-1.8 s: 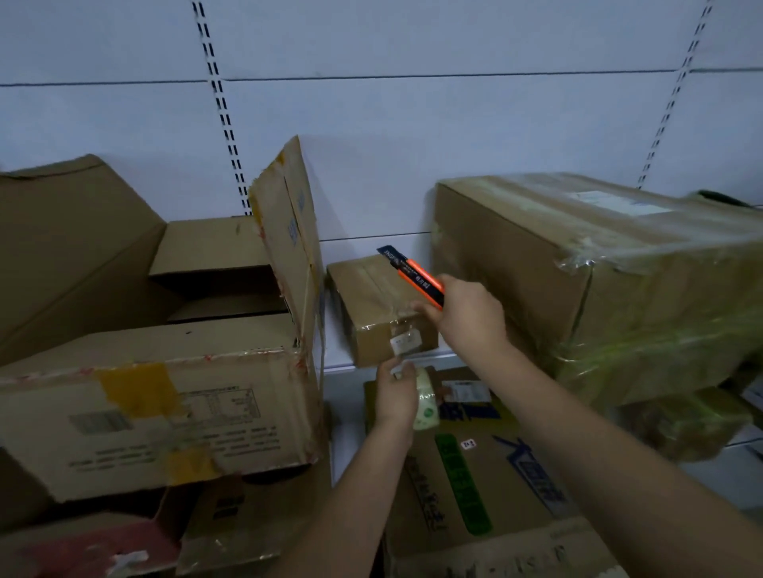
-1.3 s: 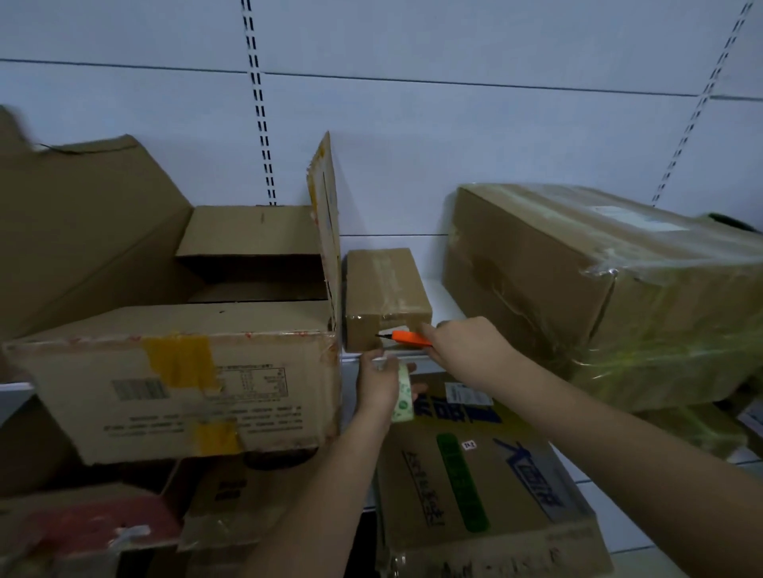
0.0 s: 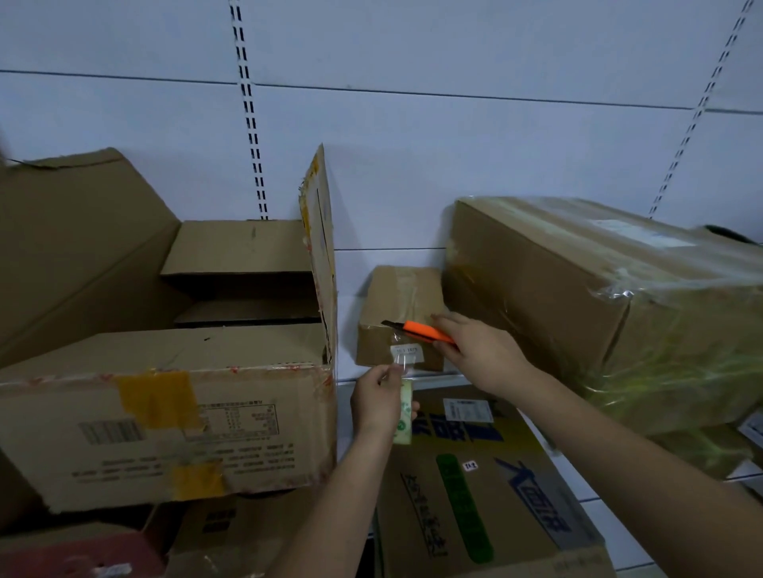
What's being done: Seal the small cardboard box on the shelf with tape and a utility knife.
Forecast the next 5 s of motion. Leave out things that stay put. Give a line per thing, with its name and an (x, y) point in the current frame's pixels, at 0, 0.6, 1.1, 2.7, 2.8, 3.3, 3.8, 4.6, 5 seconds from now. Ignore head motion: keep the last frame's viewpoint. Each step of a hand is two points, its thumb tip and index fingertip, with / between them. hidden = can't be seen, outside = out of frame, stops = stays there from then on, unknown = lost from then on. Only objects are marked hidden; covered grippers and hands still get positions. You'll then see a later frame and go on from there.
small cardboard box: (402, 310) (401, 309) (400, 314) (400, 314) (400, 314) (403, 311) (399, 309) (415, 289) (430, 300)
roll of clear tape: (403, 412) (404, 408) (421, 450) (463, 402) (463, 402) (462, 413) stops
orange utility knife: (427, 331) (423, 340) (432, 343) (465, 334) (465, 333) (469, 309) (450, 319) (464, 328) (474, 364)
left hand: (397, 367)/(409, 373) (392, 370)/(404, 374) (413, 404)/(423, 409) (463, 397)/(453, 383) (467, 394)/(447, 377) (389, 329)/(385, 306) (402, 338)/(380, 315) (416, 359)/(365, 338) (419, 368)/(393, 348)
right hand: (433, 337)/(427, 321) (441, 338)/(422, 312) (442, 354)/(424, 326) (452, 354)/(459, 348) (454, 354)/(459, 351) (454, 318)/(455, 334) (430, 322)/(432, 324) (430, 331)/(461, 340) (443, 365)/(467, 363)

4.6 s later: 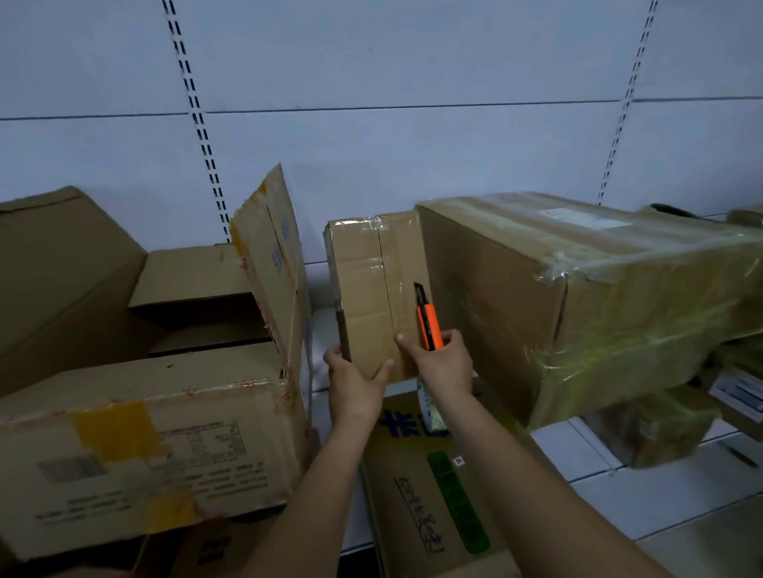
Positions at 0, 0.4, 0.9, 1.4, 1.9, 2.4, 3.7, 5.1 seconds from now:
small cardboard box: (381, 292) (396, 300) (355, 278) (374, 321) (404, 301) stops
roll of clear tape: (432, 408) (432, 408) (432, 408) (432, 408) (445, 400) (457, 383) (403, 369) (378, 335)
orange utility knife: (430, 324) (445, 358) (438, 382) (454, 407) (512, 473) (520, 483) (468, 375) (441, 323)
left hand: (389, 359)/(339, 345) (392, 368)/(367, 352) (359, 338)/(333, 343) (365, 350)/(346, 357) (442, 369)/(404, 383) (439, 364)/(451, 372) (397, 395)/(374, 371) (349, 369)/(358, 349)
right hand: (398, 331)/(430, 336) (415, 362)/(440, 358) (427, 315)/(423, 314) (439, 363)/(442, 349) (488, 399)/(489, 411) (488, 413)/(485, 427) (440, 329)/(445, 343) (437, 315)/(433, 318)

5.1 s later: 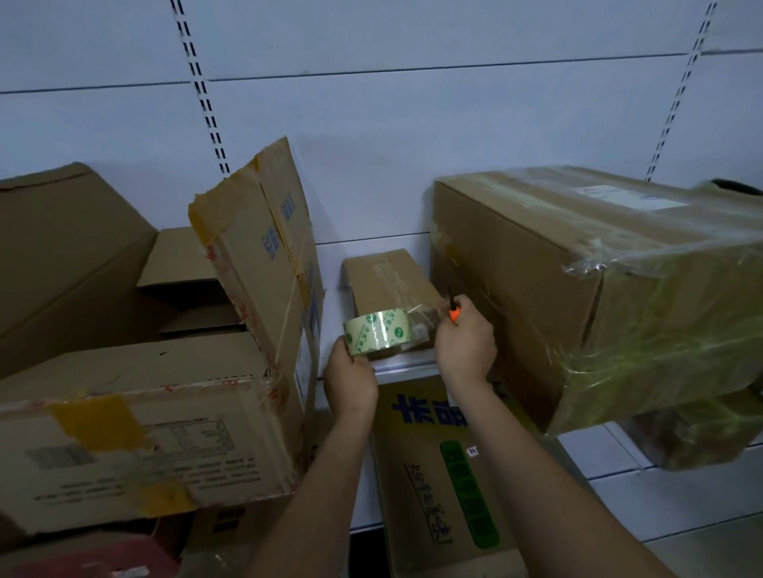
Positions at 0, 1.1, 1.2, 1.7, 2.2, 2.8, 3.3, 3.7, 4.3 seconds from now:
roll of clear tape: (378, 331) (373, 326) (372, 322) (383, 325) (360, 312) (351, 307) (349, 320) (345, 324) (341, 316)
orange utility knife: (454, 315) (468, 307) (469, 306) (474, 306) (469, 304) (470, 307) (468, 308) (472, 305) (465, 336)
left hand: (354, 359)/(364, 338) (356, 345)/(362, 327) (348, 338)/(359, 330) (364, 325)/(361, 300) (338, 333)/(339, 321) (330, 308)/(357, 340) (331, 331)/(352, 344) (344, 332)/(348, 338) (339, 316)/(354, 335)
right hand: (450, 306)/(446, 309) (466, 295)/(466, 300) (462, 290)/(461, 298) (468, 290)/(463, 302) (465, 304)/(467, 299) (466, 305)/(471, 297) (459, 302)/(460, 305) (458, 295)/(454, 314) (459, 324)/(465, 319)

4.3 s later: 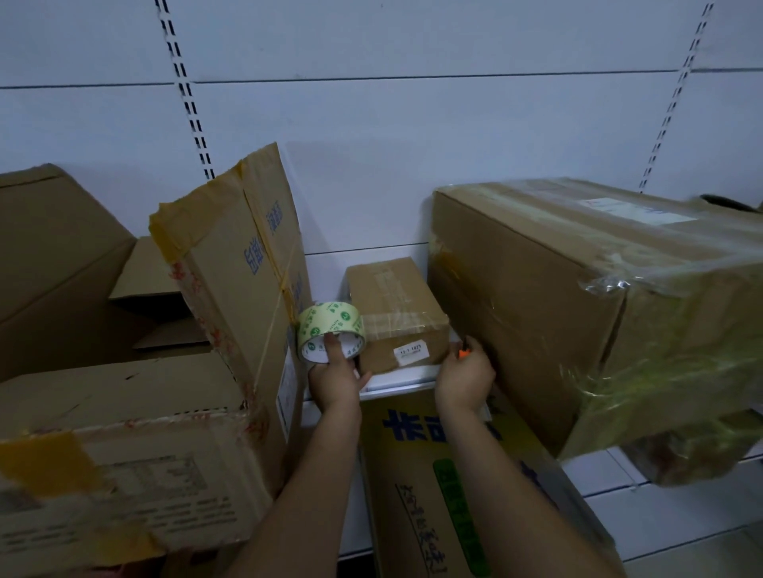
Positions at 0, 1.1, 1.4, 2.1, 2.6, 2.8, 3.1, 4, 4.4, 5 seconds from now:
small cardboard box: (397, 313) (396, 312) (401, 312) (404, 314) (408, 309) (408, 310) (403, 316) (424, 312) stops
roll of clear tape: (331, 331) (342, 342) (343, 336) (344, 351) (324, 353) (324, 353) (344, 355) (404, 363) (403, 377) (415, 393)
orange utility knife: (463, 353) (455, 327) (456, 329) (451, 339) (456, 350) (453, 338) (470, 336) (468, 342) (480, 434) (518, 451)
left hand: (330, 332)/(346, 351) (325, 368)/(312, 343) (326, 336)/(325, 344) (360, 369)/(370, 388) (403, 330)/(391, 324) (399, 329)/(387, 309) (406, 352)/(399, 327) (423, 356)/(399, 369) (438, 352)/(407, 333) (445, 359)/(414, 334)
right hand: (456, 341)/(462, 334) (451, 323)/(453, 308) (451, 322)/(452, 309) (444, 327)/(446, 316) (446, 342)/(447, 316) (443, 332)/(446, 312) (450, 323)/(450, 312) (439, 335)/(436, 317) (463, 388)/(456, 377) (478, 413)/(475, 430)

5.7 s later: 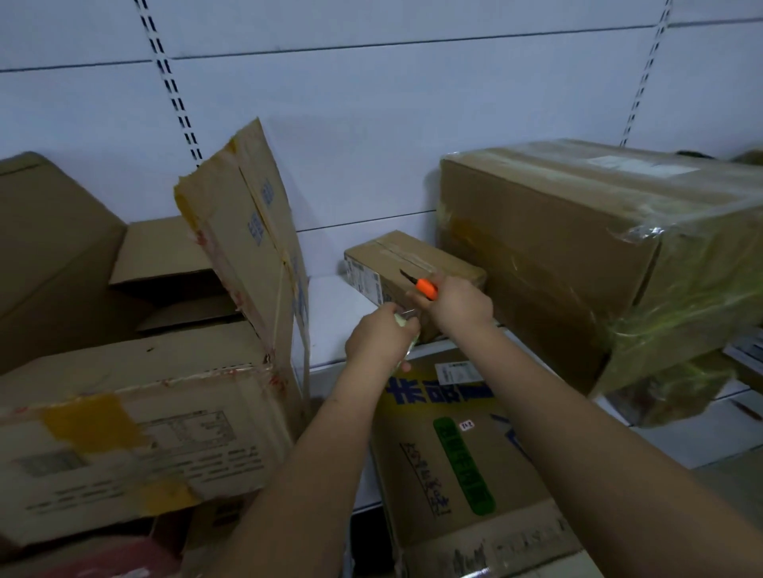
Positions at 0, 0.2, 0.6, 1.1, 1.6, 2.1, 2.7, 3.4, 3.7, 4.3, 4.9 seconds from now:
small cardboard box: (409, 272) (409, 272) (409, 272) (409, 272) (399, 269) (434, 281) (434, 281) (434, 281) (434, 281) (418, 276) (391, 298)
roll of clear tape: (405, 334) (395, 337) (384, 344) (384, 336) (386, 327) (387, 317) (391, 355) (391, 357) (398, 356) (391, 371) (387, 389)
orange utility knife: (426, 288) (425, 287) (456, 350) (418, 327) (394, 334) (429, 308) (445, 319) (434, 348) (462, 346) (417, 294) (423, 326)
left hand: (415, 315)/(407, 314) (400, 322)/(398, 325) (397, 323)/(395, 318) (395, 319)/(390, 323) (384, 331)/(381, 345) (397, 308)/(400, 313) (418, 330)/(412, 330) (410, 327)/(411, 333) (419, 316)/(417, 323) (386, 331)/(388, 340) (375, 349)/(380, 354)
right hand: (409, 287)/(429, 286) (410, 285)/(429, 286) (432, 328)/(442, 333) (418, 339)/(426, 339) (410, 356)/(408, 342) (446, 320)/(446, 314) (448, 325)/(461, 326) (451, 368)/(447, 365) (460, 355)/(470, 354) (393, 306)/(434, 290) (398, 342)/(429, 316)

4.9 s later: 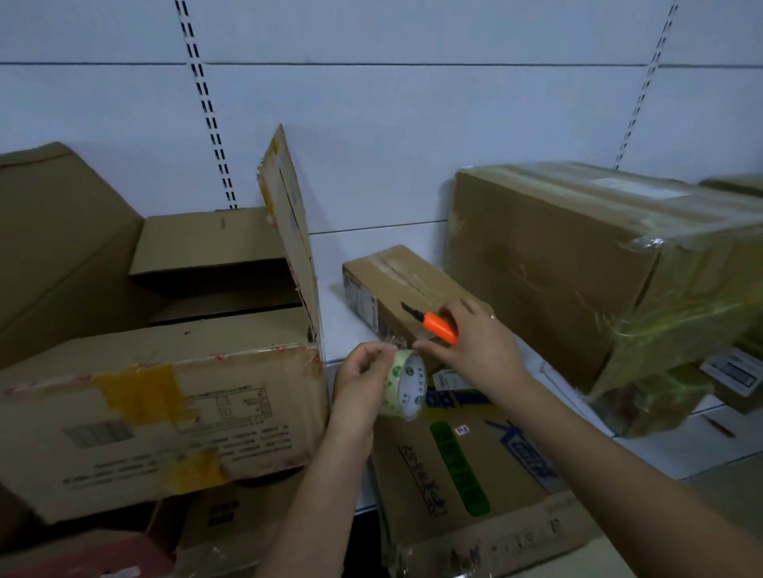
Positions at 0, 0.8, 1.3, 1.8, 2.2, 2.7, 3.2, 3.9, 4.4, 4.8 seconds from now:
small cardboard box: (408, 298) (421, 295) (462, 267) (426, 282) (435, 266) (428, 243) (428, 258) (457, 291) stops
roll of clear tape: (403, 384) (413, 412) (415, 384) (414, 356) (415, 347) (428, 331) (435, 316) (440, 317) (410, 313) hidden
orange utility knife: (438, 325) (490, 354) (514, 170) (405, 196) (458, 221) (475, 260) (473, 252) (487, 261) (501, 243) (523, 281)
left hand: (393, 345)/(397, 350) (411, 370)/(409, 380) (414, 342)/(416, 356) (406, 309)/(413, 313) (408, 308)/(414, 310) (430, 298)/(430, 306) (421, 276)/(425, 278) (463, 281)/(448, 276) (444, 313)/(405, 303) (427, 309)/(393, 305)
right hand: (414, 339)/(442, 317) (468, 317)/(463, 338) (485, 197)/(499, 177) (404, 203)/(401, 200) (468, 211)/(444, 177) (468, 273)/(498, 233) (467, 259)/(475, 271) (449, 265)/(465, 274) (492, 253)/(501, 267) (512, 290)/(516, 297)

